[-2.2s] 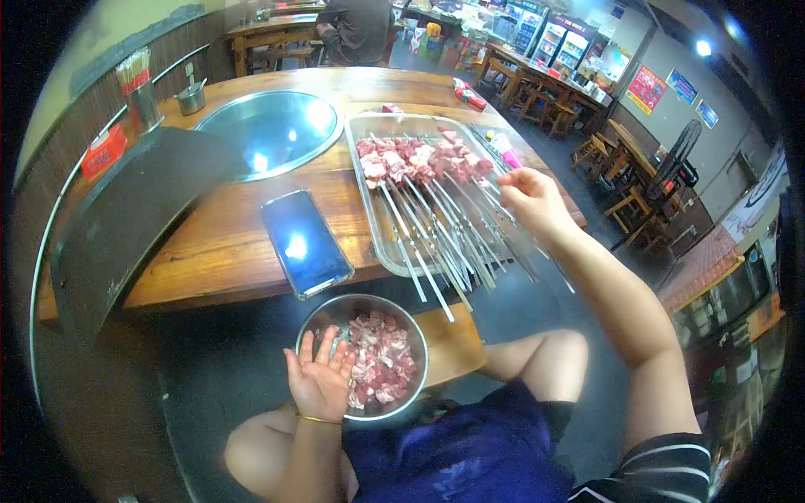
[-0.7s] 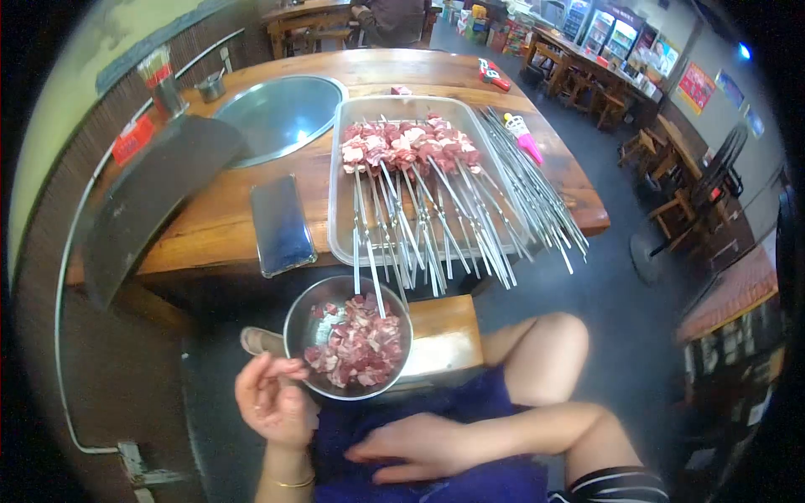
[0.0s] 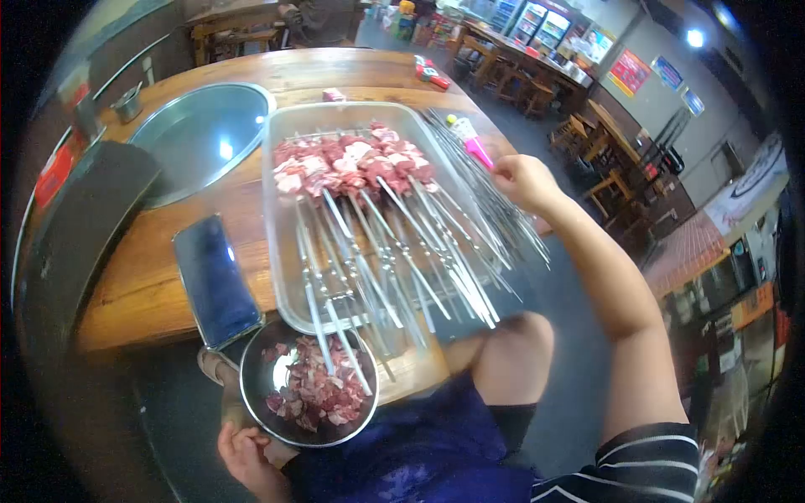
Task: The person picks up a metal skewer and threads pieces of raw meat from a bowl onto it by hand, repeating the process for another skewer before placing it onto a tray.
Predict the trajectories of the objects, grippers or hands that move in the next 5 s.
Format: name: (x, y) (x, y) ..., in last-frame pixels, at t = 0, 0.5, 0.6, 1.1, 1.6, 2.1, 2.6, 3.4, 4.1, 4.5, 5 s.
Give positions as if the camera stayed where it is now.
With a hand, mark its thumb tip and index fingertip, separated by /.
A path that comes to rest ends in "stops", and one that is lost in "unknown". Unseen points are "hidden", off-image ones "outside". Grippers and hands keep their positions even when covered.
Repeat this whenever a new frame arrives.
flat metal skewer: hidden hidden hidden (601, 265) (428, 421) (396, 392) (393, 400) (372, 413) (375, 414) (375, 419) (376, 411)
dark red meat chunk: hidden hidden hidden hidden hidden hidden (310, 395) (300, 391) (303, 392) (306, 394) (355, 404)
left hand: (245, 436)/(225, 419) (284, 453)/(261, 436) (286, 462)/(263, 444) (280, 443)/(268, 427) (333, 402)/(329, 397) (323, 402)/(320, 398) (312, 398)/(310, 391) (292, 393)/(284, 375) (290, 393)/(295, 390) (295, 391)/(304, 389) (343, 413)/(348, 412)
right hand: (498, 178)/(498, 177) (482, 184)/(484, 185) (484, 181)/(484, 181) (588, 324)/(580, 322) (481, 451)/(474, 449) (451, 430)/(442, 429) (442, 430)/(429, 428) (430, 433)/(415, 429) (425, 434)/(409, 430) (424, 436)/(410, 430) (403, 426)/(389, 423)

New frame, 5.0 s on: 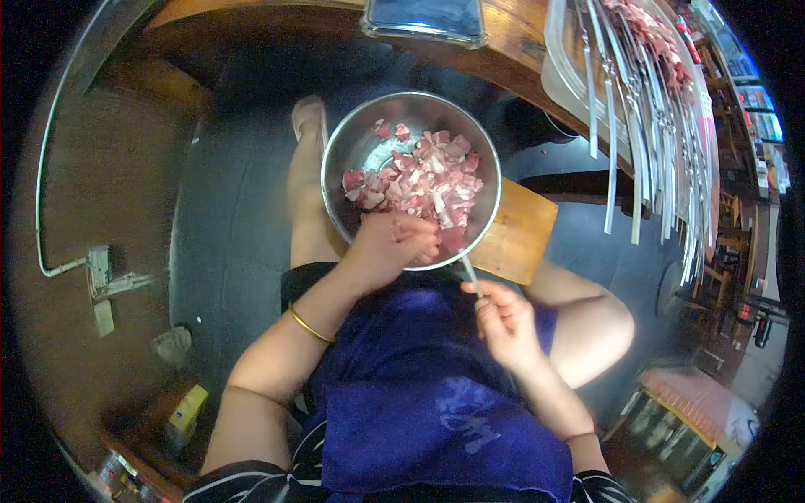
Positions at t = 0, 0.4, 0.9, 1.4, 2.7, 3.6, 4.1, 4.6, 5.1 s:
flat metal skewer: (467, 264) (524, 233) (510, 256) (463, 252) (469, 236) (489, 263) (466, 261) (463, 266) (459, 267)
dark red meat chunk: (452, 239) (522, 225) (509, 254) (464, 253) (462, 221) (486, 256) (467, 262) (463, 266) (459, 269)
pink fatty meat piece: hidden hidden (458, 163) (409, 148) (452, 206) (480, 236) (456, 242) (453, 245) (448, 250)
left hand: (431, 239)/(435, 242) (427, 186)/(437, 168) (458, 167)/(458, 168) (391, 142)/(411, 140) (434, 192)/(471, 186) (399, 191)/(387, 187) (405, 167)/(423, 148) (392, 152)/(406, 145) (377, 153)/(403, 160)
right hand: (480, 303)/(467, 288) (527, 290)/(517, 278) (519, 312)/(509, 296) (490, 309)/(479, 290) (485, 284)/(472, 261) (500, 308)/(492, 291) (490, 316)/(479, 298) (485, 319)/(477, 301) (485, 321)/(476, 302)

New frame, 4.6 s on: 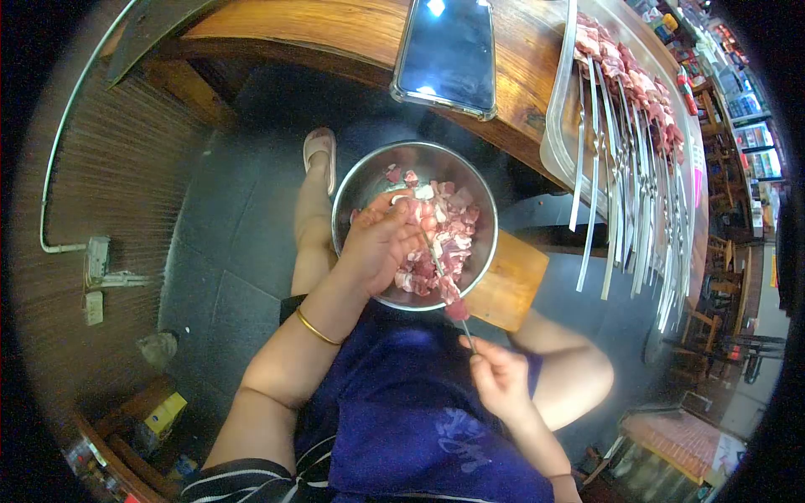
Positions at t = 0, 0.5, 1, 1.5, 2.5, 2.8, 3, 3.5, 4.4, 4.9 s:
dark red meat chunk: (457, 309) (453, 312) (457, 313) (454, 317) (452, 311) (450, 316) (450, 317) (448, 315) (455, 314) (456, 286)
pink fatty meat piece: (449, 290) (444, 294) (449, 294) (445, 298) (442, 292) (441, 298) (440, 298) (438, 297) (444, 294) (466, 286)
red and white meat chunk: (416, 201) (409, 214) (415, 220) (401, 215) (399, 218) (401, 213) (401, 216) (398, 222) (413, 222) (444, 248)
left hand: (403, 202)/(416, 196) (391, 201)/(413, 210) (396, 209)/(414, 221) (384, 195)/(403, 208) (380, 204)/(404, 216) (385, 206)/(402, 201) (384, 205)/(401, 202) (378, 205)/(397, 204) (400, 220)/(420, 224) (449, 252)/(458, 247)
right hand: (474, 359)/(467, 342) (473, 361)/(466, 343) (476, 359)/(469, 342) (474, 363)/(467, 345) (473, 357)/(465, 341) (472, 363)/(462, 347) (473, 365)/(463, 347) (473, 361)/(465, 345) (476, 357)/(466, 341) (473, 338)/(458, 323)

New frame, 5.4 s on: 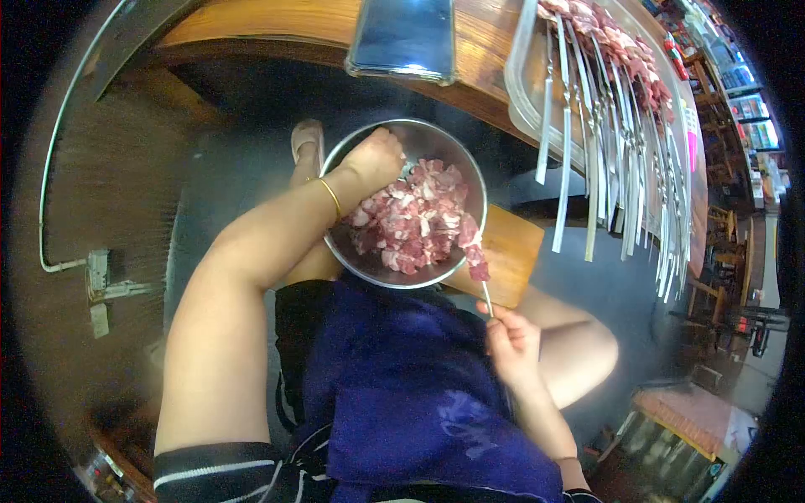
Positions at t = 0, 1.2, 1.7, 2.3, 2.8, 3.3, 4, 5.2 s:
flat metal skewer: (482, 278) (446, 287) (454, 286) (476, 280) (477, 291) (469, 291) (455, 296) (455, 295)
dark red meat chunk: (479, 270) (443, 282) (451, 281) (474, 273) (474, 283) (467, 284) (454, 294) (454, 294)
pink fatty meat piece: (474, 254) (436, 266) (444, 265) (471, 257) (469, 269) (461, 270) (447, 279) (446, 277)
red and white meat chunk: (468, 231) (424, 243) (434, 243) (463, 243) (463, 254) (455, 256) (436, 254) (435, 253)
small red meat chunk: hidden (398, 188) (426, 222) (459, 232) (457, 241) (448, 243) (429, 239) (427, 237)
left hand: (387, 166)/(385, 162) (387, 185)/(402, 171) (368, 168)/(378, 162) (347, 175)/(352, 164) (380, 224)/(373, 219) (378, 233)/(374, 226) (399, 192)/(412, 186) (401, 201)/(406, 189)
right hand: (490, 322)/(481, 306) (464, 334)/(454, 318) (470, 334)/(460, 316) (482, 325)/(486, 306) (483, 332)/(485, 314) (477, 333)/(479, 316) (472, 343)/(462, 327) (475, 342)/(466, 325)

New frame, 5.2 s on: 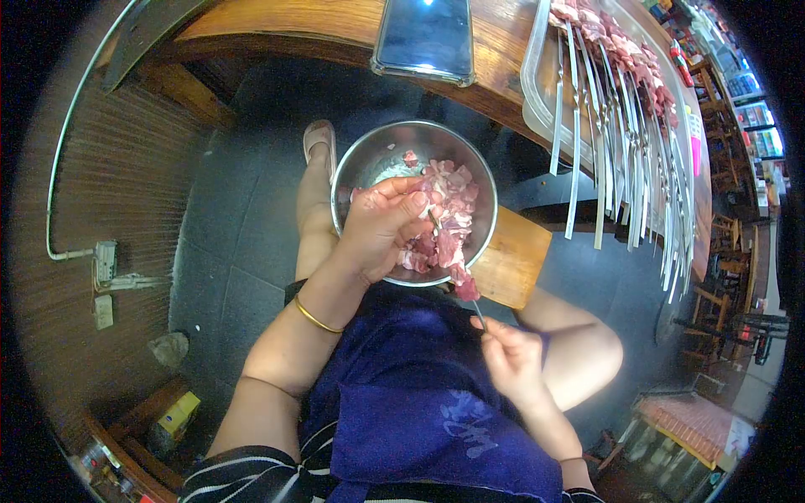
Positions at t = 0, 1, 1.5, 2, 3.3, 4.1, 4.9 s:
flat metal skewer: (468, 290) (472, 294) (480, 303) (480, 353) hidden hidden hidden
flat metal skewer: hidden hidden hidden hidden hidden (744, 196) (532, 349)
dark red meat chunk: (467, 289) (471, 292) (479, 299) (480, 353) hidden hidden hidden
pink fatty meat piece: (459, 273) (463, 276) (465, 300) (467, 337) hidden hidden hidden
red and white meat chunk: (449, 249) (450, 250) (454, 275) (458, 313) hidden hidden hidden
marbled meat chunk: (428, 199) (435, 214) (461, 254) (445, 281) hidden hidden hidden
left hand: (419, 196)/(423, 186) (426, 202)/(444, 205) (470, 262)/(492, 248) (387, 356)/(465, 204) (370, 225)/(381, 194) (316, 233)/(329, 190) (408, 238)/(410, 232)
right hand: (486, 336)/(478, 320) (490, 342)/(481, 326) (490, 342)/(481, 324) (500, 402)/(497, 388) (692, 173)/(690, 170) (731, 219)/(727, 209) (534, 400)/(524, 381)

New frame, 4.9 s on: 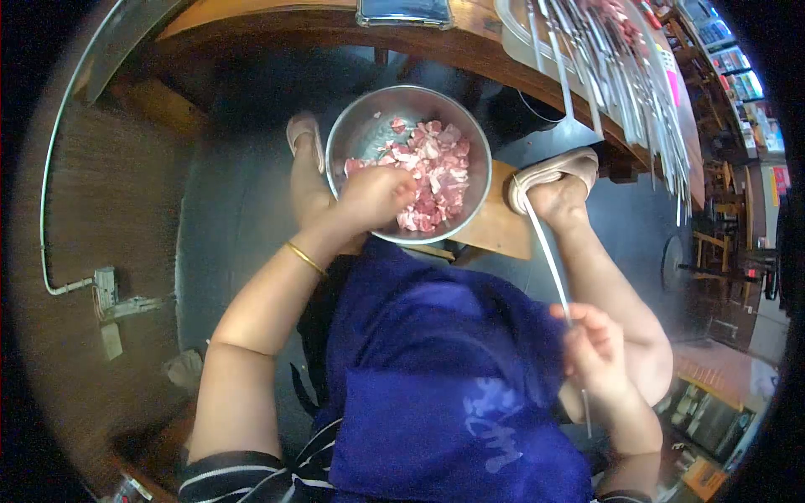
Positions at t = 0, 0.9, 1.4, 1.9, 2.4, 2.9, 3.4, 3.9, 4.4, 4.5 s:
flat metal skewer: (556, 279) (462, 179) (475, 190) (446, 180) (440, 186) (450, 184) (477, 198) (452, 185) (449, 191) (447, 192)
dark red meat chunk: hidden hidden (399, 116) (387, 102) (385, 114) (453, 188) (479, 203) (457, 190) (459, 202) (456, 202)
white fatty meat piece: hidden hidden hidden hidden hidden hidden hidden (406, 107) (393, 117) (392, 122)
left hand: (409, 195)/(410, 190) (418, 175)/(425, 173) (386, 115)/(406, 111) (377, 103)/(393, 90) (373, 112)/(388, 109) (453, 185)/(462, 186) (405, 131)/(399, 127) (392, 110)/(399, 106) (387, 121)/(388, 115) (378, 118)/(390, 119)
right hand: (569, 333)/(554, 315) (473, 204)/(470, 194) (494, 231)/(481, 212) (481, 237)/(467, 215) (474, 234)/(459, 216) (475, 228)/(463, 224) (493, 237)/(484, 235) (481, 227)/(467, 216) (481, 240)/(468, 229) (478, 241)/(465, 228)

